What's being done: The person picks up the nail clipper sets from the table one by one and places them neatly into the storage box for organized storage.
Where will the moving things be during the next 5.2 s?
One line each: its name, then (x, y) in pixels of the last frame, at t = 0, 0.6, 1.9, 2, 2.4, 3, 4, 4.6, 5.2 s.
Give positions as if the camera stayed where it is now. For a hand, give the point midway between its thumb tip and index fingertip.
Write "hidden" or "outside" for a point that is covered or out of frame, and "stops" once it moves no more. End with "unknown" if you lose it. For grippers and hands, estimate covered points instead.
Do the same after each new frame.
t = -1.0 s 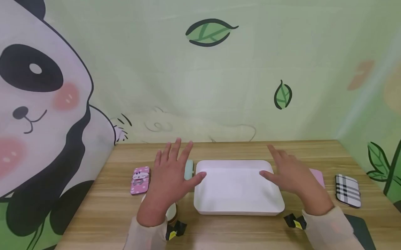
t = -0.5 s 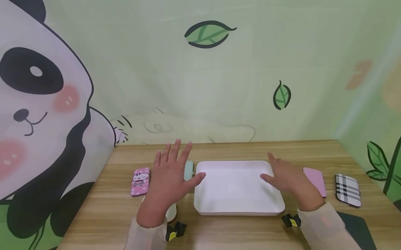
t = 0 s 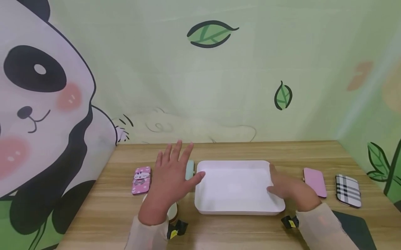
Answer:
white plastic storage tray: (239, 187) (238, 182) stops
left hand: (196, 156) (197, 160) (197, 160) (198, 161) (193, 169) (178, 185) (170, 200) stops

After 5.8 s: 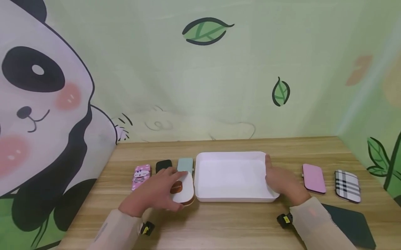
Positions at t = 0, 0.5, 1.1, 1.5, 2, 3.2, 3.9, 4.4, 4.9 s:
white and brown nail clipper case: (178, 189) (192, 179) (207, 171) (216, 168) stops
left hand: (185, 185) (197, 176) (211, 169) (219, 166) (218, 167) (216, 171) stops

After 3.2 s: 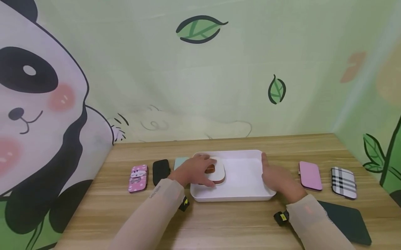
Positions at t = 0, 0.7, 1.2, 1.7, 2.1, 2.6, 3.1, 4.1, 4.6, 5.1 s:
left hand: (213, 170) (212, 169) (212, 168) (212, 168) (207, 167) (195, 163) (172, 163) (148, 167) stops

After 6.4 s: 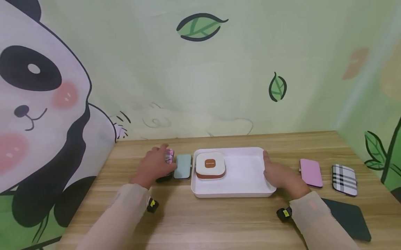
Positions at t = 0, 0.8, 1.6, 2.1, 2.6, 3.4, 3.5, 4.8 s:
pink cartoon nail clipper case: (167, 160) (195, 154) (225, 157) (233, 159) (238, 162) (237, 165) stops
left hand: (172, 153) (197, 150) (224, 152) (232, 154) (236, 157) (239, 162) (238, 162) (235, 160)

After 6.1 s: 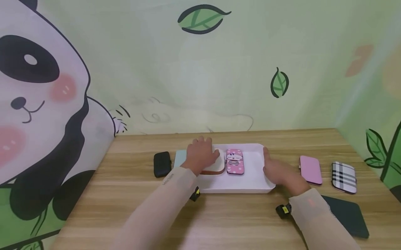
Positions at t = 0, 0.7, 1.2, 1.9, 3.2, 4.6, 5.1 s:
black nail clipper case: (162, 164) (162, 164) (162, 164) hidden (163, 162) (171, 157) (184, 155)
left hand: (210, 146) (193, 146) (183, 148) (170, 152) (167, 156) (174, 150) (186, 146)

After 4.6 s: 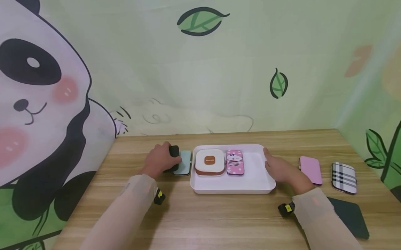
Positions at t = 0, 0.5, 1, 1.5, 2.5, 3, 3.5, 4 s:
black nail clipper case: (172, 158) (184, 155) (200, 154) (214, 154) (239, 156) (248, 158) (250, 160) (254, 159)
left hand: (174, 151) (186, 147) (201, 148) (213, 147) (237, 146) (244, 148) (246, 150) (249, 150)

